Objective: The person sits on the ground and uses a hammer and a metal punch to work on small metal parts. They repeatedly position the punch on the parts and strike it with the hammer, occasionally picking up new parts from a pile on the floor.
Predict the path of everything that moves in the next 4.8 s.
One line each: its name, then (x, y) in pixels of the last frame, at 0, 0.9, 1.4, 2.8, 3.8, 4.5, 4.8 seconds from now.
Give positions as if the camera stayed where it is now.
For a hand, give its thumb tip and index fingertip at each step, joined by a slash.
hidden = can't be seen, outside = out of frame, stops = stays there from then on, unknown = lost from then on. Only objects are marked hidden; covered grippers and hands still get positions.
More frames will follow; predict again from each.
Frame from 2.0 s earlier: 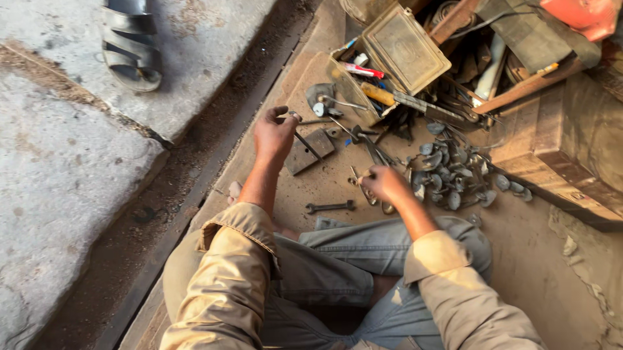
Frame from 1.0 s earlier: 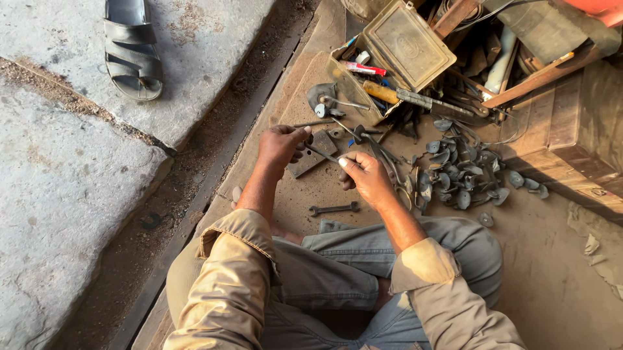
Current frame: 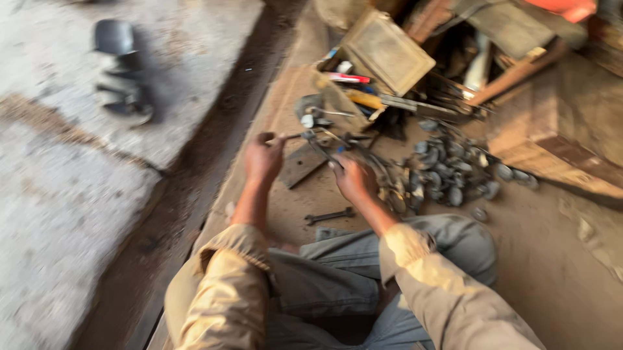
dark metal pliers: hidden hidden hidden hidden (311, 194) (298, 171) (293, 166)
metal rod with looped end: hidden hidden hidden (465, 186) (321, 186) (311, 157) (305, 152)
left hand: (283, 135)/(271, 135) (268, 160)/(255, 155) (275, 165)/(259, 156) (253, 176)/(240, 169) (318, 199)/(315, 195) (300, 164)/(306, 172) (291, 160)/(301, 171)
right hand: (330, 164)/(332, 158) (414, 175)/(418, 176) (403, 174)/(406, 178) (465, 194)/(468, 187) (327, 174)/(323, 176) (331, 209)/(327, 205) (332, 215)/(329, 201)

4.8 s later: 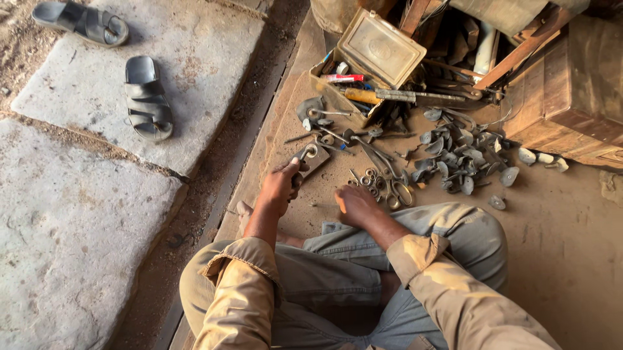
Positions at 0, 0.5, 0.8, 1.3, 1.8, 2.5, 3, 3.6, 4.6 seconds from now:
small open-ended wrench: (335, 202) (344, 183) (330, 168) (329, 174) (337, 181) (322, 166) (330, 169) (339, 163) (332, 169)
dark metal pliers: (298, 165) (296, 166) (298, 169) (305, 170) (312, 185) (308, 172) (309, 164) stops
metal rod with looped end: (309, 152) (301, 153) (306, 155) (314, 159) (319, 180) (313, 170) (314, 151) (319, 157) (318, 151)
left hand: (295, 160)/(306, 170) (297, 160)/(302, 168) (299, 163)/(304, 172) (309, 165)/(314, 178) (316, 185)/(310, 195) (306, 178)/(302, 183) (309, 155)/(314, 168) (319, 161)/(318, 176) (312, 156)/(319, 169)
right hand: (343, 211)/(340, 199) (342, 171)/(338, 178) (334, 176)/(330, 184) (334, 178)/(326, 186) (345, 183)/(347, 179) (331, 164)/(334, 168) (335, 173)/(332, 173) (343, 167)/(340, 165) (335, 173)/(330, 173)

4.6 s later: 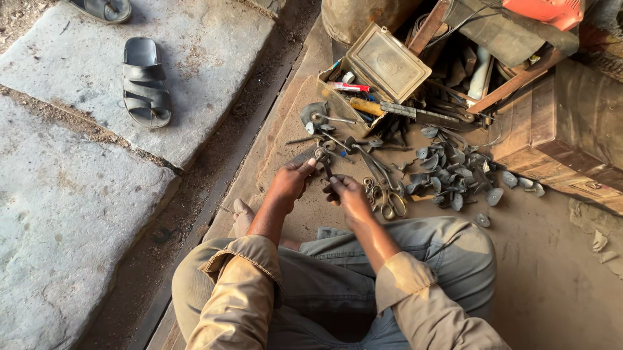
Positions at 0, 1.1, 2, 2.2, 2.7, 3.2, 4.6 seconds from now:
small open-ended wrench: (329, 175) (333, 176) (344, 199) (342, 202) (327, 173) (334, 168) (332, 202)
metal rod with looped end: (318, 156) (314, 155) (307, 160) (309, 156) (311, 154) (318, 171) (322, 162)
left hand: (313, 160)/(317, 173) (310, 160)/(311, 173) (307, 169)/(302, 172) (308, 167)/(305, 169) (310, 167)/(307, 168) (306, 180)/(305, 182) (320, 172)/(315, 171)
right hand: (332, 179)/(327, 179) (336, 179)/(331, 178) (354, 197)/(350, 194) (351, 203)/(349, 203) (329, 177)/(326, 179) (354, 168)/(344, 164) (326, 158)/(323, 162)

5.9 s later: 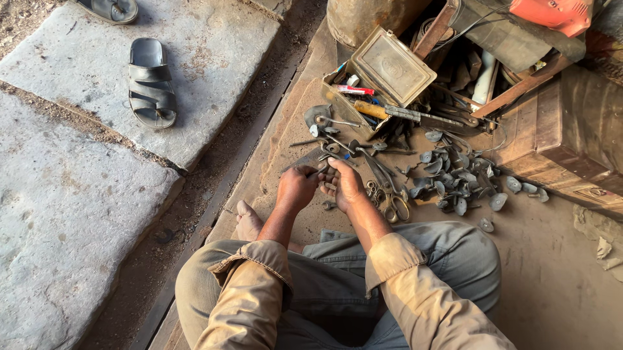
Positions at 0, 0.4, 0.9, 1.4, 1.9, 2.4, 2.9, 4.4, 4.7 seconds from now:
dark metal pliers: (316, 172) (316, 170) (314, 180) (312, 173) (291, 162) (287, 161) (313, 173) (318, 174) (321, 176)
metal rod with looped end: (323, 165) (323, 162) (310, 160) (307, 155) (327, 158) (320, 164) (310, 157) (319, 157) (318, 158)
left hand: (322, 174)/(318, 174) (317, 166)/(315, 164) (310, 162)/(309, 172) (311, 160)/(311, 162) (293, 168)/(288, 152) (294, 158)/(286, 150) (310, 158)/(307, 162) (315, 163)/(313, 165) (318, 166)/(316, 170)
right hand: (328, 162)/(326, 165) (319, 169)/(317, 171) (310, 190)/(315, 181) (341, 184)/(343, 174) (334, 178)/(337, 172) (331, 186)/(335, 191) (320, 194)/(319, 193) (326, 160)/(326, 159) (324, 159)/(324, 160)

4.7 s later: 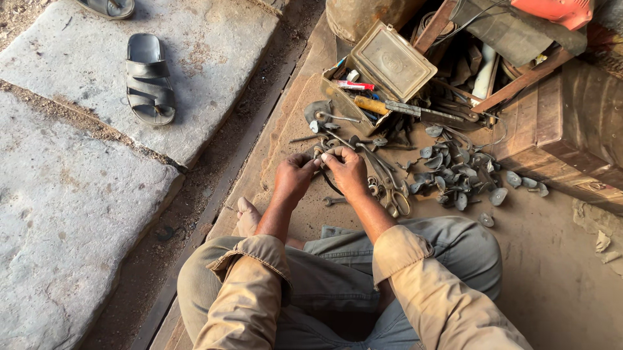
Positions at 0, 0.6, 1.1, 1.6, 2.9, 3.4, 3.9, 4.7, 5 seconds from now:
dark metal pliers: (321, 172) (300, 170) hidden hidden (281, 175) (288, 163) (294, 166) (310, 167) (311, 164)
metal rod with looped end: (318, 154) (364, 174) (373, 188) stops
metal rod with looped end: hidden hidden hidden hidden (363, 170) (339, 169) (321, 161) (309, 145) (312, 145)
left hand: (318, 162)/(316, 166) (315, 170)/(305, 168) (301, 178)/(291, 175) (285, 183)/(277, 181) (291, 171)/(286, 172) (297, 158)/(294, 159) (300, 162)/(295, 164) (316, 159)/(315, 166) (318, 160)/(316, 163)
right hand: (324, 155)/(324, 156) (356, 172)/(353, 178) (408, 140)/(405, 150) (505, 197)/(502, 197) (389, 172)/(387, 176) (335, 177)/(338, 176) (333, 183)/(338, 183) (347, 199)/(347, 198) (350, 201)/(346, 200)

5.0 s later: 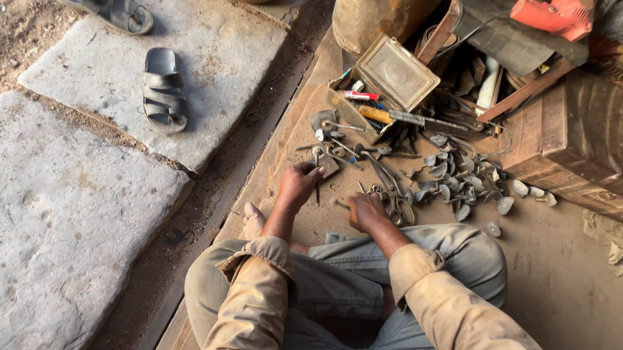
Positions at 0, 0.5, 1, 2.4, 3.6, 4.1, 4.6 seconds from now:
small open-ended wrench: (345, 204) (339, 171) (333, 178) (333, 188) (350, 157) (347, 174) (353, 160)
dark metal pliers: (316, 171) (311, 168) (319, 171) (312, 172) (311, 185) stops
metal rod with looped end: (317, 153) (318, 155) (327, 160) (318, 160) (319, 175) stops
left hand: (324, 168)/(322, 171) (312, 159)/(319, 168) (320, 164)/(324, 179) (317, 167)/(316, 169) (315, 181)/(315, 184) (317, 181)/(318, 184) (317, 180)/(319, 189)
right hand: (355, 209)/(352, 208) (342, 176)/(337, 184) (335, 174)/(327, 184) (337, 196)/(330, 194) (345, 183)/(346, 183) (339, 183)/(340, 189) (345, 176)/(349, 181)

